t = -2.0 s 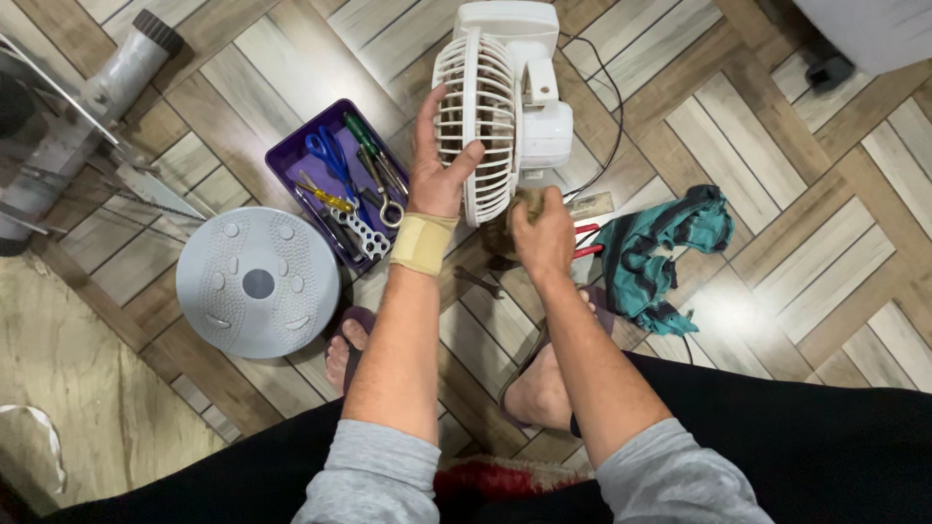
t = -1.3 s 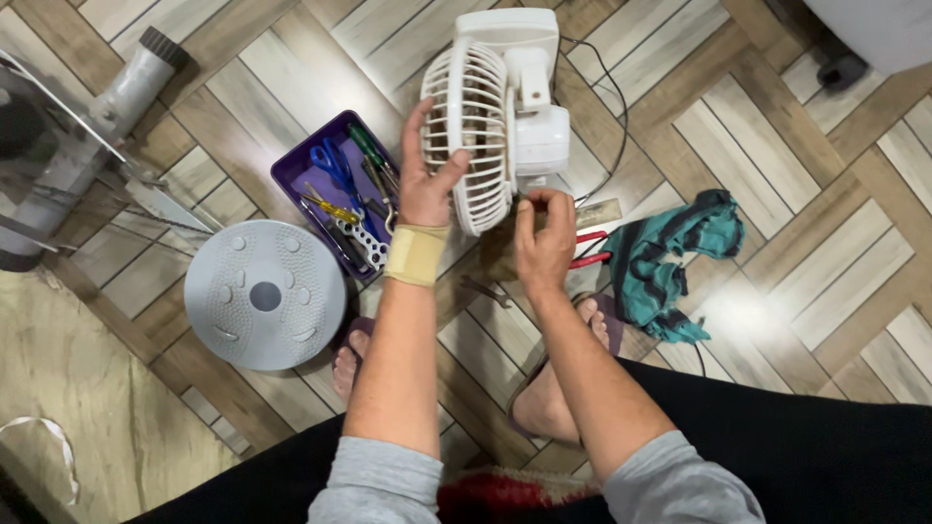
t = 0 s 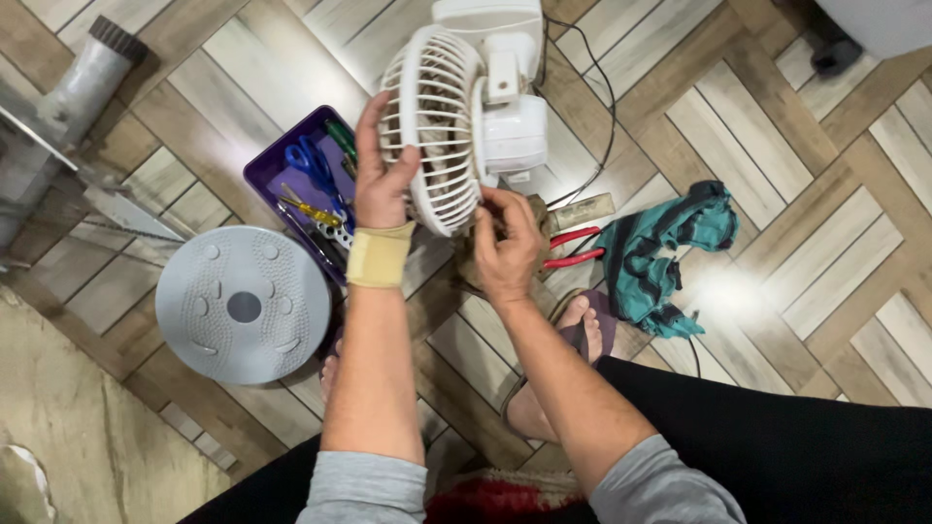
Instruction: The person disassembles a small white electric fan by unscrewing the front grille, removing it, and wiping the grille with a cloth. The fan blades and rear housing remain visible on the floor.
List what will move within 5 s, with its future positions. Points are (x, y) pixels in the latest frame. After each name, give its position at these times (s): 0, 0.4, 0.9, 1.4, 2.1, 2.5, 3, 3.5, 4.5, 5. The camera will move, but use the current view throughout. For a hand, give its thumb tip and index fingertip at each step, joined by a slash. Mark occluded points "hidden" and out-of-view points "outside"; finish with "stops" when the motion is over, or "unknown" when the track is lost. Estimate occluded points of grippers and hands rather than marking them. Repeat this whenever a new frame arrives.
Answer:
small white electric fan: (463, 119) (465, 119) (470, 123) (481, 132) (488, 133) (496, 132) (496, 137) (492, 137) (495, 139) (505, 164)
left hand: (421, 147)/(385, 91) (409, 147)/(379, 95) (418, 154)/(384, 98) (458, 167)/(419, 106) (466, 181)/(439, 115) (468, 192)/(460, 147) (466, 185)/(469, 173) (464, 189)/(464, 174) (436, 190)/(443, 162) (437, 129)/(442, 105)
right hand: (483, 209)/(485, 192) (483, 207)/(488, 192) (504, 192)/(507, 180) (499, 170)/(513, 156) (479, 216)/(491, 180) (513, 192)/(523, 172) (515, 179)/(517, 174) (524, 175)/(522, 168) (503, 187)/(494, 180) (469, 259)/(457, 240)

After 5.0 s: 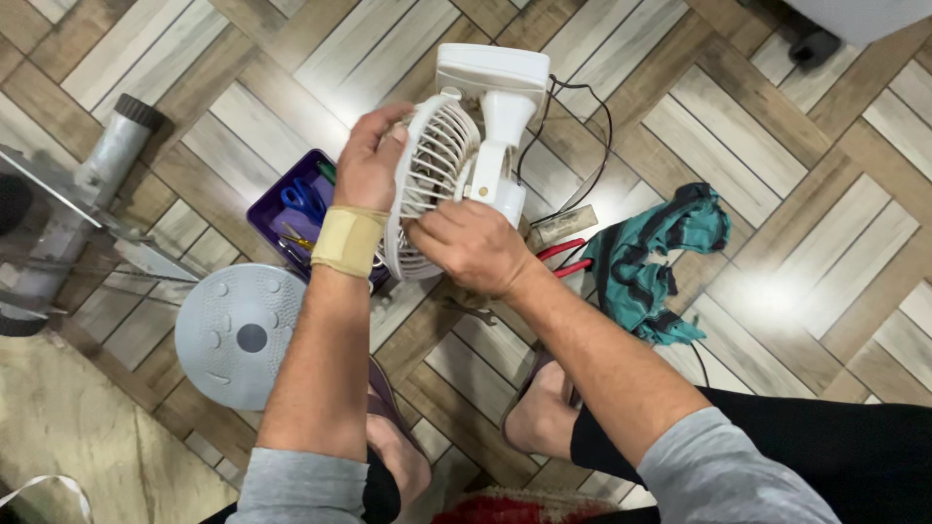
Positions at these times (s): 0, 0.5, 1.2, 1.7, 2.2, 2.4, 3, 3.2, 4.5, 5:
small white electric fan: (463, 157) (434, 143) (438, 164) (427, 173) (439, 167) (483, 146) (502, 157) (503, 146) (391, 154) (435, 144)
left hand: (402, 130)/(407, 109) (401, 150)/(399, 134) (463, 172)/(429, 141) (425, 197)/(391, 149) (361, 196)/(364, 185) (410, 200)/(400, 187) (433, 177)/(441, 163) (441, 177)/(447, 149) (375, 189)/(370, 162) (422, 169)/(417, 136)
right hand: (430, 245)/(416, 228) (443, 172)/(437, 150) (496, 160)/(477, 142) (477, 187)/(451, 139) (494, 176)/(505, 108) (548, 142)/(553, 99) (566, 143)/(558, 107) (590, 105)/(568, 104) (400, 207)/(394, 133) (446, 183)/(457, 120)

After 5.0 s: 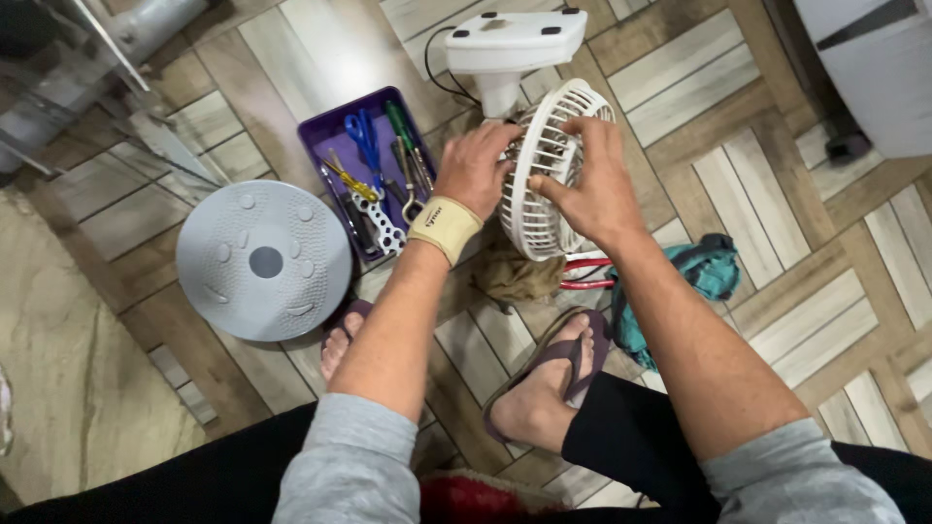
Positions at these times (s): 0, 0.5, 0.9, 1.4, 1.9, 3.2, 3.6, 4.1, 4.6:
small white electric fan: (536, 143) (527, 156) (539, 159) (562, 164) (558, 168) (560, 173) (559, 176) (552, 187) (550, 168)
left hand: (508, 162)/(518, 128) (531, 154)/(531, 131) (545, 161)/(553, 136) (579, 166)/(576, 144) (571, 173)/(570, 148) (566, 172)/(563, 154) (570, 165)/(568, 144) (581, 166)/(585, 144) (589, 139)/(590, 137)
right hand: (537, 185)/(571, 126) (561, 181)/(579, 133) (575, 187)/(592, 155) (595, 210)/(612, 169) (577, 236)/(607, 184) (575, 240)/(609, 193) (585, 227)/(615, 181) (605, 219)/(617, 172) (628, 215)/(634, 170)

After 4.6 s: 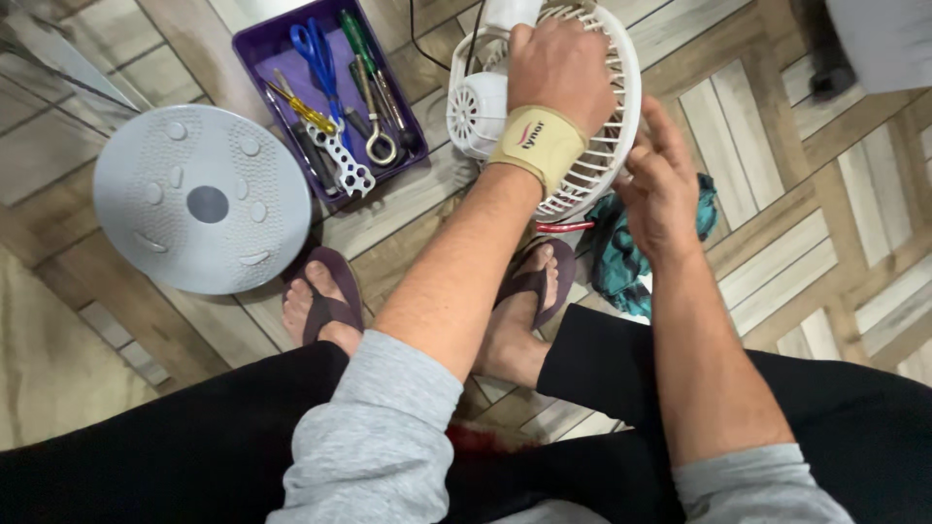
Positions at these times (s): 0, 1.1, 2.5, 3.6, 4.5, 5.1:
small white electric fan: (550, 102) (554, 100) (545, 55) (542, 62) (526, 59) (524, 72)
olive brown cloth: (537, 248) (537, 248) (537, 248) (537, 248) (537, 248) (516, 233)
left hand: (597, 66)/(598, 64) (606, 68)/(603, 53) (547, 43)/(547, 3) (575, 127)/(564, 90) (575, 109)/(562, 74) (561, 80)/(540, 61)
right hand: (637, 158)/(643, 106) (616, 166)/(624, 125) (580, 150)/(614, 95) (585, 142)/(617, 92) (580, 126)/(606, 78) (532, 242)/(543, 218)

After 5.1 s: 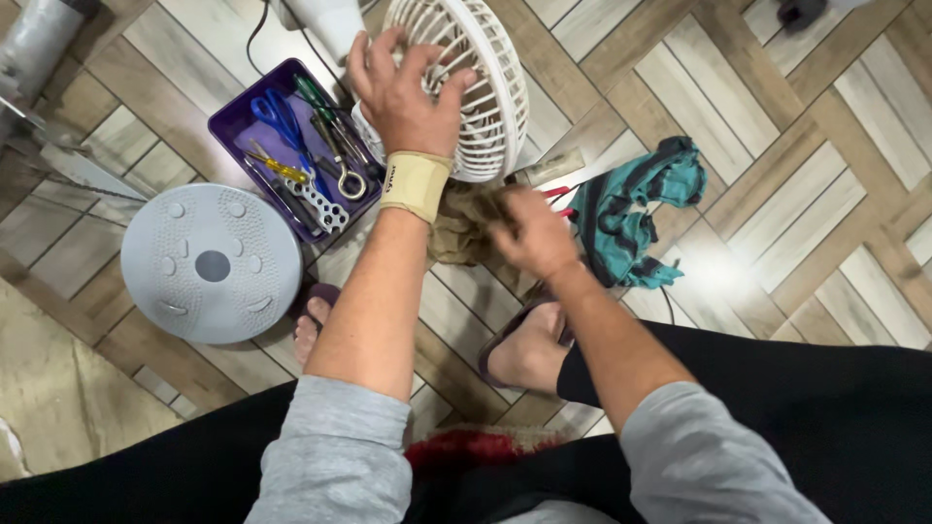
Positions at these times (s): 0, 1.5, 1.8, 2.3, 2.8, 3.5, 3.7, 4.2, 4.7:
small white electric fan: (434, 80) (451, 81) (416, 58) (394, 28) (391, 26) (410, 38) (398, 50) (425, 53) (468, 31)
olive brown cloth: (469, 223) (381, 264) stops
yellow screwdriver: (281, 167) (281, 167) (281, 167) (281, 167) (274, 141) (409, 192) (515, 213) (573, 64) (620, 14)
left hand: (469, 78)/(444, 67) (453, 67)/(429, 44) (461, 56)/(443, 33) (452, 34)/(431, 3) (448, 32)/(429, 3) (450, 33)/(428, 11) (424, 43)/(402, 31) (471, 63)/(450, 42) (525, 24)/(507, 5)
right hand: (499, 231)/(504, 206) (486, 257)/(482, 235) (389, 242)/(382, 220) (283, 176)/(293, 155) (276, 162)/(265, 139) (416, 188)/(415, 198) (522, 210)/(511, 237) (580, 61)/(578, 72) (586, 7)/outside

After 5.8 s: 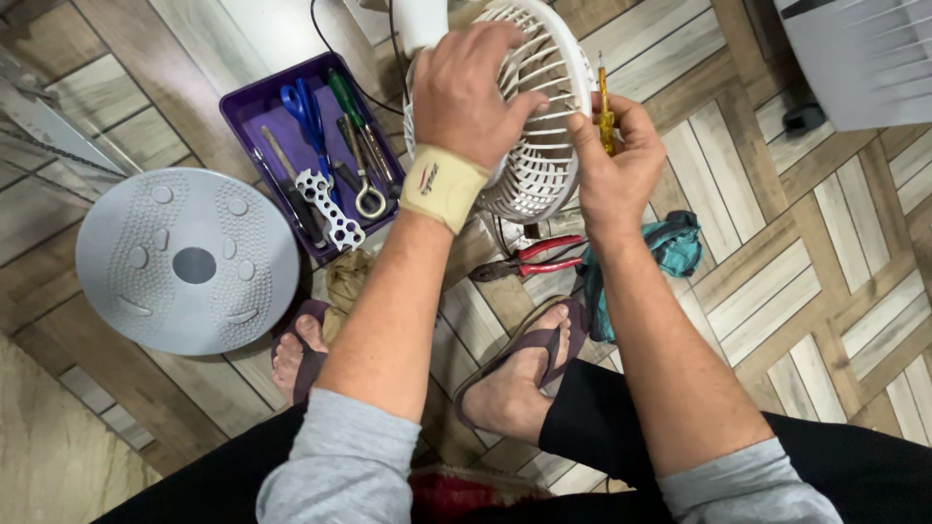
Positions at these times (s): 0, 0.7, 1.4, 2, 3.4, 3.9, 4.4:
small white electric fan: (502, 102) (529, 106) (541, 109) (541, 107) (494, 142) (500, 149) (505, 155)
yellow screwdriver: (604, 116) (650, 161) (656, 163) (659, 139) (604, 126) (630, 117) hidden
left hand: (543, 98)/(518, 58) (564, 154)/(445, 100) (586, 164)/(476, 90) (583, 143)/(464, 77) (550, 173)/(533, 87) unknown
right hand: (573, 114)/(590, 102) (629, 165)/(639, 151) (639, 165)/(645, 152) (639, 144)/(645, 130) (594, 146)/(595, 132) (653, 113)/(644, 109) (606, 123)/(612, 116)

